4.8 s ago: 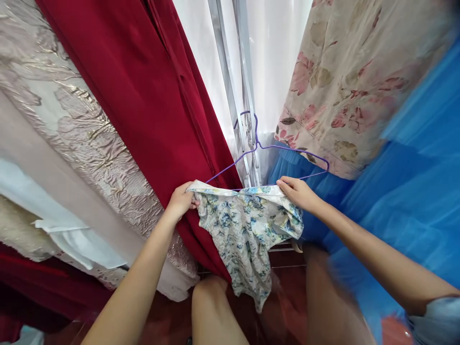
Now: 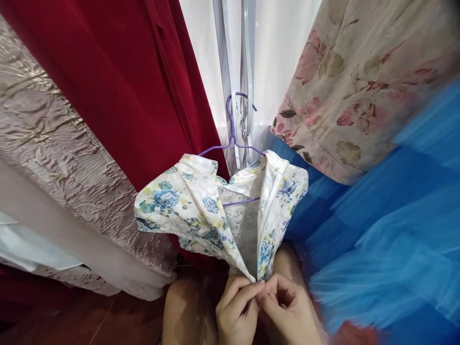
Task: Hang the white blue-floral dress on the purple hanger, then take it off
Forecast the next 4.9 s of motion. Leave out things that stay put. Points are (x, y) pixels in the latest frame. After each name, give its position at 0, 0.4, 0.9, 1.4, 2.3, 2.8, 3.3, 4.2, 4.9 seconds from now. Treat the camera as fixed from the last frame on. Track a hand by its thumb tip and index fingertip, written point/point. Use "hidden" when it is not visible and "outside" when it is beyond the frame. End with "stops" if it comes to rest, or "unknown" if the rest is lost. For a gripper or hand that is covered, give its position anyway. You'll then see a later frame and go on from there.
white blue-floral dress: (219, 230) (225, 227) (242, 232) (245, 228) (229, 227) (232, 235) (225, 216) (258, 308) (229, 262)
left hand: (254, 290)/(264, 286) (257, 293)/(268, 287) (242, 223)/(250, 221) (241, 174)/(246, 171) (220, 163)/(226, 161) (230, 177)/(227, 178) (123, 175)/(111, 186) (254, 268)/(255, 243) (143, 237)/(152, 244)
right hand: (256, 291)/(266, 307) (262, 295)/(261, 285) (254, 291)/(259, 302) (266, 282)/(266, 284) (241, 197)/(241, 208) (235, 186)/(236, 198) (248, 252)/(253, 262) (262, 271)/(264, 274) (265, 183)/(257, 195)

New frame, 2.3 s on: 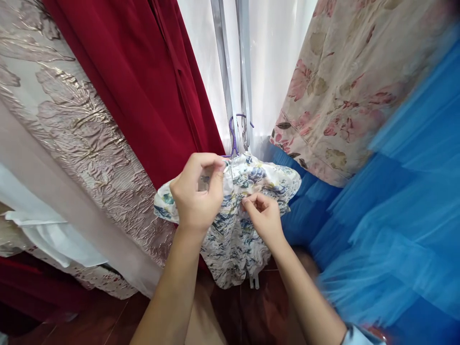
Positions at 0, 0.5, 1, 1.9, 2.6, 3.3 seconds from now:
white blue-floral dress: (234, 218) (236, 225) (231, 215) (259, 291) (235, 254) (224, 230)
left hand: (227, 169)/(230, 167) (234, 179)/(232, 180) (148, 181)/(139, 190) (256, 258)/(258, 239) (164, 232)/(170, 238) (156, 190)/(167, 191)
right hand: (243, 196)/(244, 207) (238, 187)/(239, 197) (251, 247)/(256, 256) (263, 259)/(264, 262) (265, 186)/(258, 197) (269, 191)/(270, 207)

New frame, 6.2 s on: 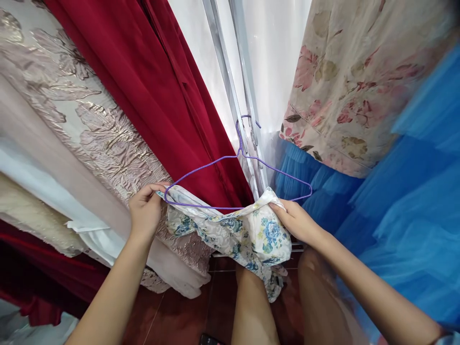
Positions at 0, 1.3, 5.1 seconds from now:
white blue-floral dress: (241, 238) (243, 239) (261, 230)
left hand: (164, 191)/(166, 193) (193, 169)/(204, 171) unknown
right hand: (269, 203)/(272, 216) (264, 204)/(269, 216) (285, 255)/(287, 252)

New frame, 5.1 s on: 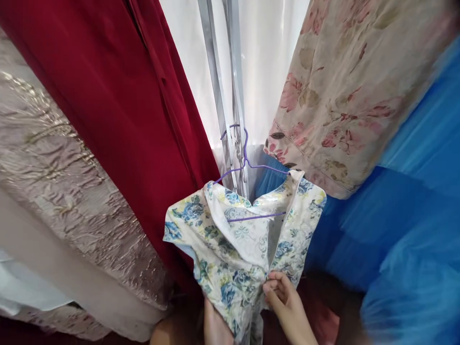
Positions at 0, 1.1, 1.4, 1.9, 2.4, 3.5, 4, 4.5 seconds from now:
white blue-floral dress: (241, 254) (244, 249) (242, 241) (235, 240) (249, 233) (254, 233) (272, 240) (299, 257)
right hand: (266, 286)/(268, 280) (249, 308)/(256, 327) (238, 287)/(239, 305) (241, 226)/(235, 235) (248, 205)/(240, 211) (247, 260)/(251, 271) (267, 272)/(271, 285) (288, 284)/(289, 284)

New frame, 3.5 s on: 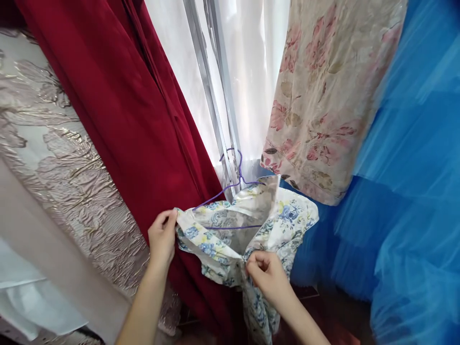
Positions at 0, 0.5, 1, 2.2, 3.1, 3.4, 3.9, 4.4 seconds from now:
white blue-floral dress: (255, 241) (274, 248) (299, 262) (284, 327) (250, 297) (234, 286) (228, 275) (238, 272)
left hand: (179, 212)/(179, 214) (210, 254)/(212, 256) (261, 269)/(265, 272) (231, 329)/(233, 329) unknown
right hand: (250, 267)/(254, 277) (271, 279)/(276, 292) (293, 292)/(295, 292) (294, 288)/(289, 292) (252, 230)/(242, 217) (256, 234)/(245, 221) (255, 235)/(243, 239) (257, 237)/(249, 246)

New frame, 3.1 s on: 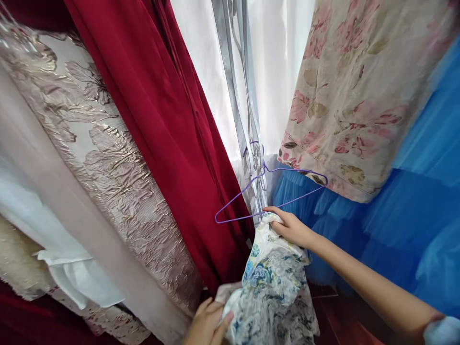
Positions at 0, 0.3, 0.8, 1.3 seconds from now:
white blue-floral dress: (273, 287) (258, 276) (253, 265) (265, 262)
right hand: (273, 223)/(262, 210) (278, 227)/(265, 214) (278, 228)/(265, 231) (280, 230)/(272, 238)

